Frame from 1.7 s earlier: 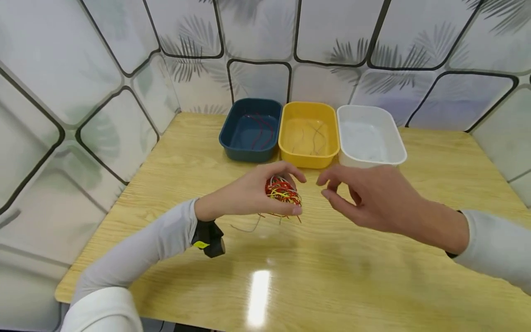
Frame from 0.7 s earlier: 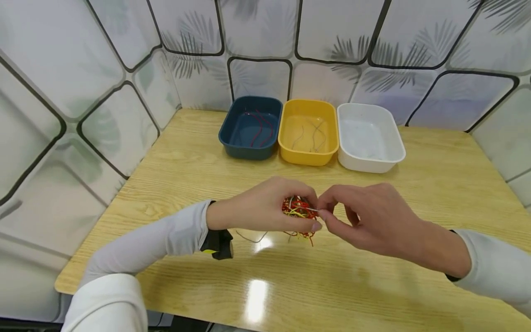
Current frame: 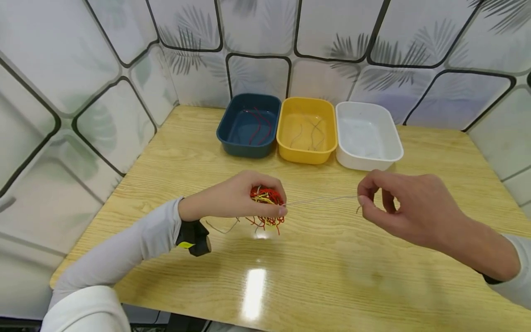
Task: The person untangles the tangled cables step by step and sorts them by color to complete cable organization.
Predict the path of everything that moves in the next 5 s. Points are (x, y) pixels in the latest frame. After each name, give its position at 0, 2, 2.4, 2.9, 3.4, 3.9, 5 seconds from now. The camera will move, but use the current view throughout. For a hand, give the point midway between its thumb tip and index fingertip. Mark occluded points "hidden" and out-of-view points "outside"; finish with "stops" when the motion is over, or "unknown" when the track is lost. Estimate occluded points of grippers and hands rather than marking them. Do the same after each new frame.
tangled bundle of red, yellow and gray cables: (266, 204) (213, 190) (234, 197) (236, 202) (241, 203) (246, 202) (279, 194)
thin gray cable: (322, 198) hidden (397, 127) (319, 124) (307, 127) (308, 127) (310, 123)
left hand: (286, 213) (237, 189) (250, 198) (254, 204) (258, 206) (262, 205) (299, 196)

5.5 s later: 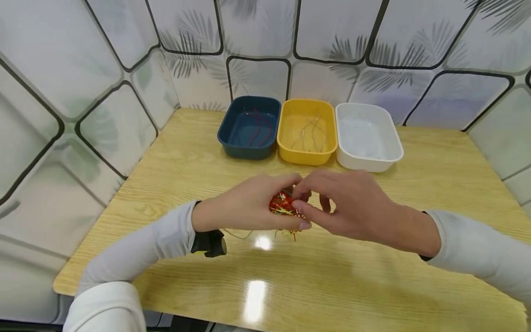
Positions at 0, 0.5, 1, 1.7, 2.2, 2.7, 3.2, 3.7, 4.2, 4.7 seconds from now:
tangled bundle of red, yellow and gray cables: (285, 208) (284, 210) (273, 210) (267, 215) (267, 222) (258, 234) (255, 232) (251, 231) (240, 228) (242, 218)
thin red cable: hidden (291, 205) (321, 193) (339, 194) (345, 192) (437, 140) (393, 146) (332, 110) (255, 130) (255, 133)
left hand: (305, 212) (301, 215) (292, 215) (284, 220) (281, 228) (271, 245) (270, 240) (265, 239) (255, 234) (256, 226)
right hand: (297, 204) (305, 206) (330, 199) (357, 190) (373, 183) (457, 144) (420, 133) (344, 102) (262, 132) (265, 136)

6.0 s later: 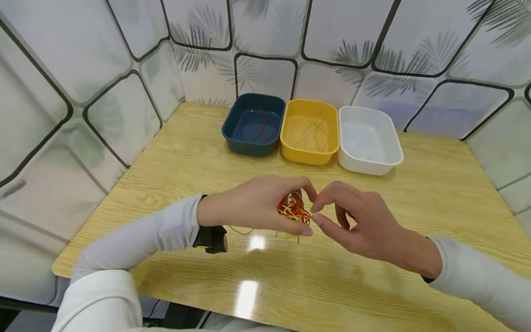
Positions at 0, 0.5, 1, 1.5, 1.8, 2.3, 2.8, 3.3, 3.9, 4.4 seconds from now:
tangled bundle of red, yellow and gray cables: (294, 211) (300, 216) (296, 217) (284, 216) (278, 213) (255, 211) (239, 208) (234, 207) (229, 203) (218, 196)
thin red cable: hidden hidden (317, 208) (324, 207) (330, 204) (344, 197) (349, 171) (325, 117) (265, 112) (256, 123)
thin red cable: hidden hidden hidden hidden (310, 198) (290, 201) (270, 193) (259, 193) (254, 185) (243, 176)
left hand: (312, 217) (316, 223) (307, 224) (296, 220) (288, 215) (261, 210) (245, 206) (245, 208) (242, 204) (233, 197)
right hand: (313, 214) (308, 217) (324, 211) (335, 207) (350, 201) (376, 191) (388, 166) (351, 117) (284, 115) (268, 125)

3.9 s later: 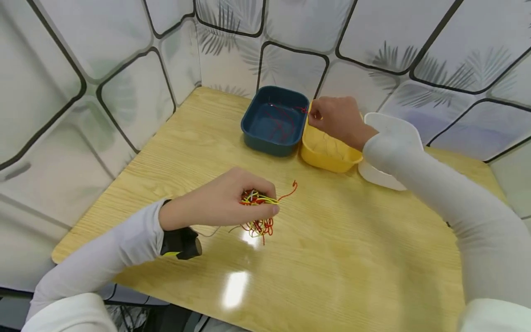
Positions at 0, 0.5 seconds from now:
tangled bundle of red, yellow and gray cables: (258, 210) (247, 202)
thin red cable: (292, 110) (279, 120)
thin red cable: (288, 194) (277, 182)
left hand: (272, 213) (263, 205)
right hand: (313, 115) (292, 123)

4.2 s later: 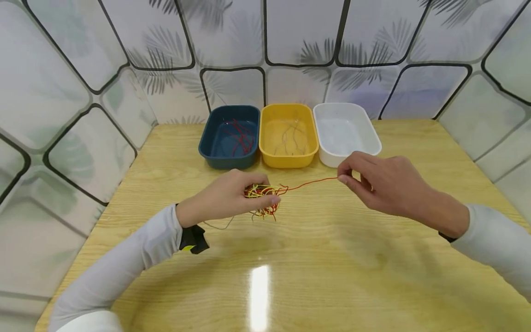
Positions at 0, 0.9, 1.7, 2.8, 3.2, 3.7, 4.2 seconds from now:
tangled bundle of red, yellow and gray cables: (262, 198) (260, 208) (251, 201) (219, 205) (214, 209) (221, 209) (231, 206)
thin red cable: (312, 182) (312, 184) (320, 167) (328, 83) (281, 81) (228, 128) (226, 129)
thin red cable: hidden hidden (282, 200) (244, 197) (241, 201) (246, 202) (256, 197)
left hand: (272, 200) (267, 210) (261, 205) (222, 206) (220, 210) (232, 209) (239, 207)
right hand: (339, 180) (343, 174) (361, 152) (389, 91) (317, 76) (243, 124) (244, 143)

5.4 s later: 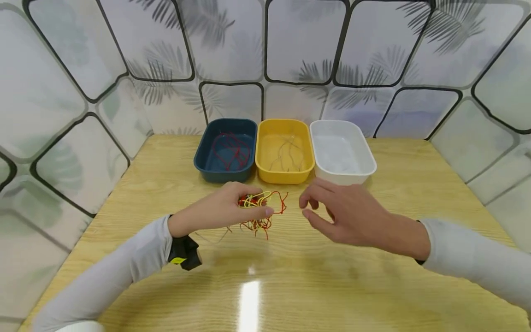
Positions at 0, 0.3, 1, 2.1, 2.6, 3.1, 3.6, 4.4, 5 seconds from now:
tangled bundle of red, yellow and gray cables: (256, 209) (267, 217) (267, 219) (255, 216) (245, 217) (235, 217) (223, 216) (228, 204) (254, 206)
thin red cable: (282, 202) (295, 211) (296, 207) (313, 203) (323, 198) (330, 191) (335, 186) (316, 178) (301, 188)
left hand: (271, 206) (274, 221) (275, 222) (260, 220) (251, 220) (239, 220) (226, 220) (238, 207) (267, 197)
right hand: (301, 211) (296, 206) (301, 209) (338, 202) (363, 192) (380, 182) (392, 173) (342, 186) (287, 190)

